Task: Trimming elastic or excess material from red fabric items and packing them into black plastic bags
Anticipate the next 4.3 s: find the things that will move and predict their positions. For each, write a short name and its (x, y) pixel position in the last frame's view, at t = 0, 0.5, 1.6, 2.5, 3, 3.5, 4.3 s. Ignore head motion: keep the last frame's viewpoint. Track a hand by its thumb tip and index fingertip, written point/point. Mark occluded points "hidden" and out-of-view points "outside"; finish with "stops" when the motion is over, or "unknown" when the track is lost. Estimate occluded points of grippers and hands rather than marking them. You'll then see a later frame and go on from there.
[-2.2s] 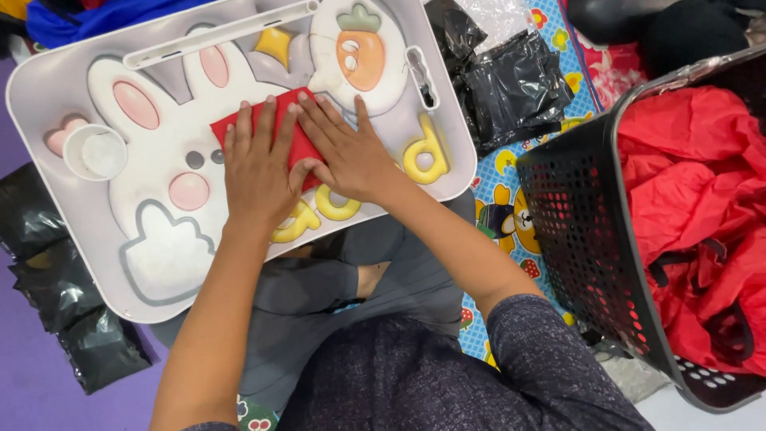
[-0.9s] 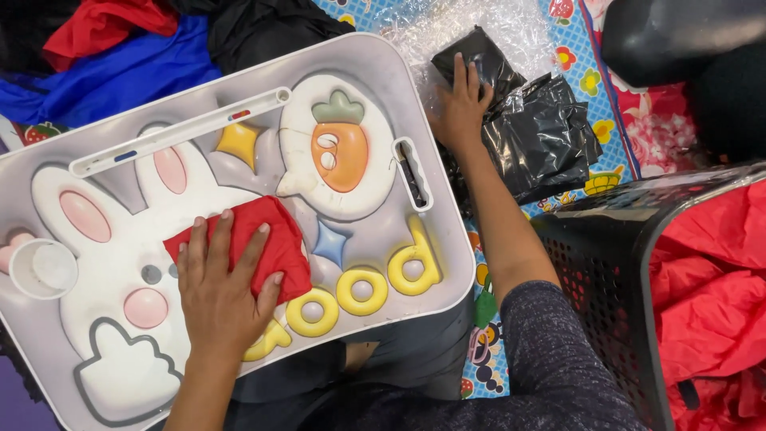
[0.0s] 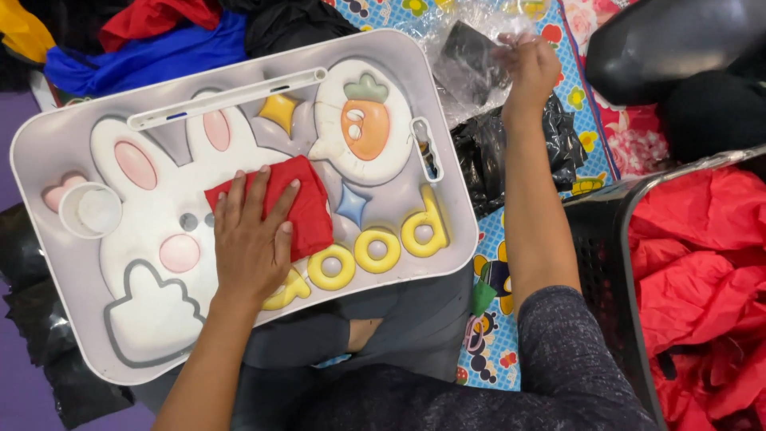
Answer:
folded red fabric item: (272, 212) (286, 229) (294, 256) (451, 259) (414, 262) (386, 270) (299, 241)
clear plastic bag: (476, 57) (342, 181) (274, 214) (245, 196) (246, 197) (226, 227) (217, 244)
left hand: (288, 228)/(291, 185) (300, 239)/(291, 209) (305, 279)/(289, 242) (286, 251)/(282, 235) (289, 250)/(290, 241) (211, 252)/(223, 232) (297, 329)/(302, 309)
right hand: (522, 44)/(510, 52) (368, 198)/(361, 192) (296, 254)/(328, 224) (446, 261)/(482, 245) (411, 264)/(444, 246) (389, 274)/(417, 243) (309, 246)/(321, 204)

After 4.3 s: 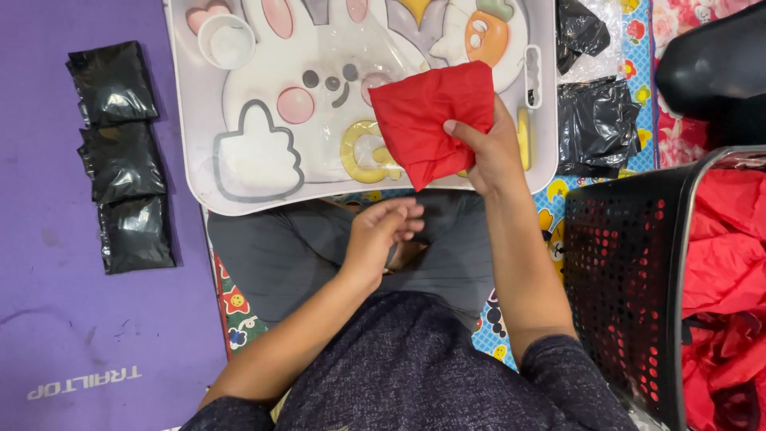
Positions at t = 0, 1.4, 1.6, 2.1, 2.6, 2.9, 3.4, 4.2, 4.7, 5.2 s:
folded red fabric item: (433, 122) (431, 169) (428, 167) (414, 161) (406, 165) (402, 148) (404, 139) (394, 140) (393, 146) (366, 178)
clear plastic bag: (359, 102) (380, 98) (384, 96) (391, 106) (389, 125) (377, 115) (399, 144) (405, 169) (409, 166) (401, 184)
left hand: (400, 205)/(405, 191) (419, 148)/(419, 141) (422, 145)/(421, 129) (381, 150)/(361, 130) (393, 164)/(373, 138) (376, 145)/(362, 131) (413, 190)/(404, 173) (387, 197)/(408, 196) (345, 204)/(334, 201) (358, 170)/(350, 138)
right hand: (445, 126)/(465, 93) (427, 167)/(442, 145) (420, 166)/(432, 147) (418, 163)/(435, 137) (415, 164)/(433, 141) (445, 174)/(443, 147) (430, 167)/(444, 140) (424, 164)/(438, 158) (434, 161)/(443, 165) (436, 172)/(420, 150)

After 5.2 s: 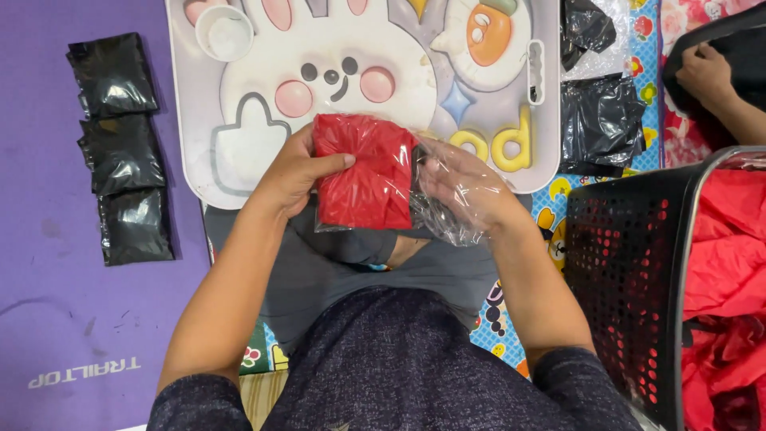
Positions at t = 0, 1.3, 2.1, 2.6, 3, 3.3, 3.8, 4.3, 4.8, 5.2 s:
folded red fabric item: (365, 171) (352, 133) (363, 135) (367, 143) (367, 150) (365, 149) (366, 151) (365, 152) (373, 101) (373, 69)
clear plastic bag: (401, 177) (357, 103) (362, 95) (366, 104) (362, 107) (362, 107) (367, 111) (364, 117) (367, 82) (373, 69)
left hand: (357, 163)/(349, 129) (314, 62)/(312, 69) (376, 160)/(367, 101) (371, 174)/(365, 115) (365, 171)/(367, 123) (360, 143)/(363, 111) (354, 122)/(352, 100) (333, 237)/(347, 135) (343, 115)/(334, 88) (325, 79)/(317, 57)
right hand: (437, 165)/(421, 143) (370, 178)/(354, 125) (363, 195)/(367, 120) (385, 210)/(374, 131) (403, 210)/(379, 144) (401, 203)/(381, 142) (399, 201)/(381, 147) (405, 195)/(381, 143) (399, 127)/(403, 94) (405, 67)/(413, 67)

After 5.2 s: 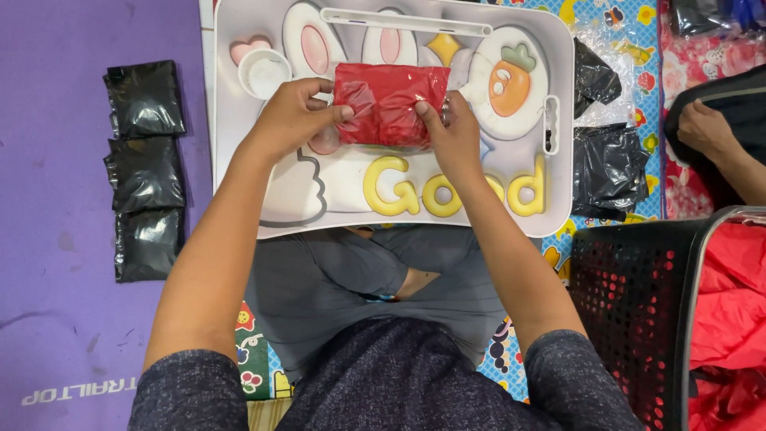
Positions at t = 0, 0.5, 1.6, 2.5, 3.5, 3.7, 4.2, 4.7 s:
folded red fabric item: (390, 105) (384, 112) (377, 111) (377, 112) (376, 133) (378, 131) (383, 134) (385, 133)
clear plastic bag: (390, 105) (384, 112) (377, 111) (377, 112) (376, 133) (378, 131) (383, 134) (385, 133)
left hand: (345, 113)/(339, 92) (333, 95)/(322, 65) (383, 130)/(374, 87) (382, 131)/(373, 89) (383, 156)/(378, 111) (384, 154)/(377, 107) (396, 130)/(383, 95) (391, 129)/(381, 95)
right hand: (421, 106)/(428, 105) (412, 108)/(438, 93) (382, 113)/(387, 74) (383, 116)/(390, 74) (386, 149)/(395, 104) (386, 149)/(394, 105) (391, 150)/(394, 104) (397, 144)/(405, 99)

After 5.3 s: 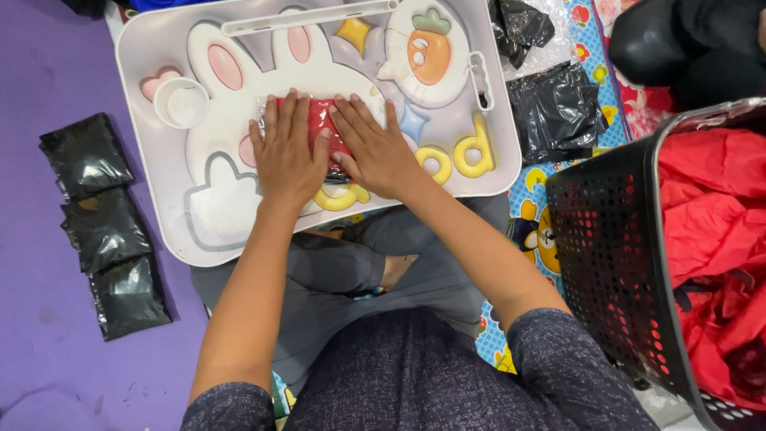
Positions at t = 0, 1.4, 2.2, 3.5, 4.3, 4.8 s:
folded red fabric item: (314, 138) (322, 125) (342, 166) (366, 147) (382, 147) (342, 194)
clear plastic bag: (314, 138) (320, 124) (342, 166) (366, 147) (382, 147) (343, 195)
flat black plastic bag: hidden (555, 102) (317, 74) (183, 147) (194, 149) (201, 156)
left hand: (325, 133)/(306, 100) (331, 145)/(309, 110) (283, 153)/(285, 121) (217, 223)/(174, 199) (246, 177)/(239, 168) (258, 175)/(261, 179)
right hand: (335, 154)/(331, 109) (567, 105)/(572, 102) (364, 81)/(351, 75) (357, 149)/(362, 118) (382, 140)/(387, 114) (337, 180)/(351, 164)

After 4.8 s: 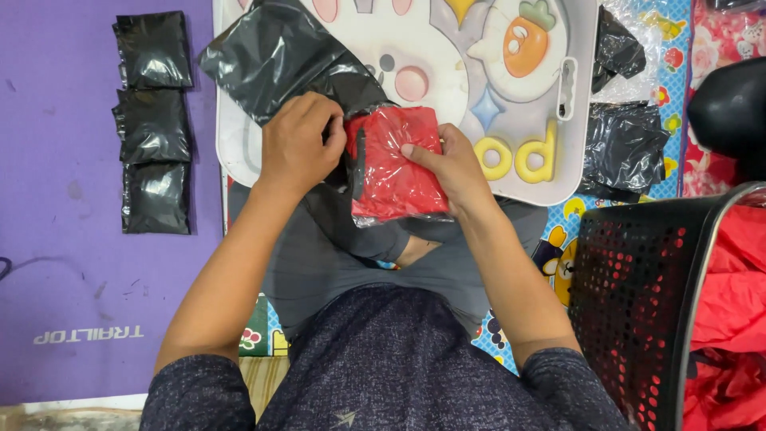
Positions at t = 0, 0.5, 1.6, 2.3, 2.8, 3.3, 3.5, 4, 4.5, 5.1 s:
folded red fabric item: (397, 164) (392, 158) (389, 134) (392, 127) (391, 122) (388, 122) (390, 123) (388, 129) (389, 131) (385, 134)
clear plastic bag: (397, 165) (392, 158) (389, 134) (392, 127) (391, 122) (388, 122) (390, 123) (388, 126) (389, 128) (385, 133)
flat black plastic bag: (291, 74) (303, 87) (273, 94) (280, 106) (277, 110) (267, 124) (271, 121) (285, 122) (288, 120) (280, 109)
left hand: (336, 113)/(339, 118) (330, 155)/(318, 142) (339, 177)/(327, 161) (355, 184)/(337, 169) (359, 181)/(341, 164) (345, 91)/(342, 65) (356, 65)/(352, 83) (377, 73)/(375, 83) (396, 78)/(400, 75) (401, 79)/(413, 79)
right hand: (405, 147)/(420, 136) (401, 142)/(419, 139) (401, 121)/(434, 88) (380, 147)/(428, 92) (367, 144)/(423, 98) (369, 154)/(444, 93) (376, 146)/(434, 93) (394, 134)/(428, 91) (393, 135)/(408, 105) (386, 137)/(390, 113)

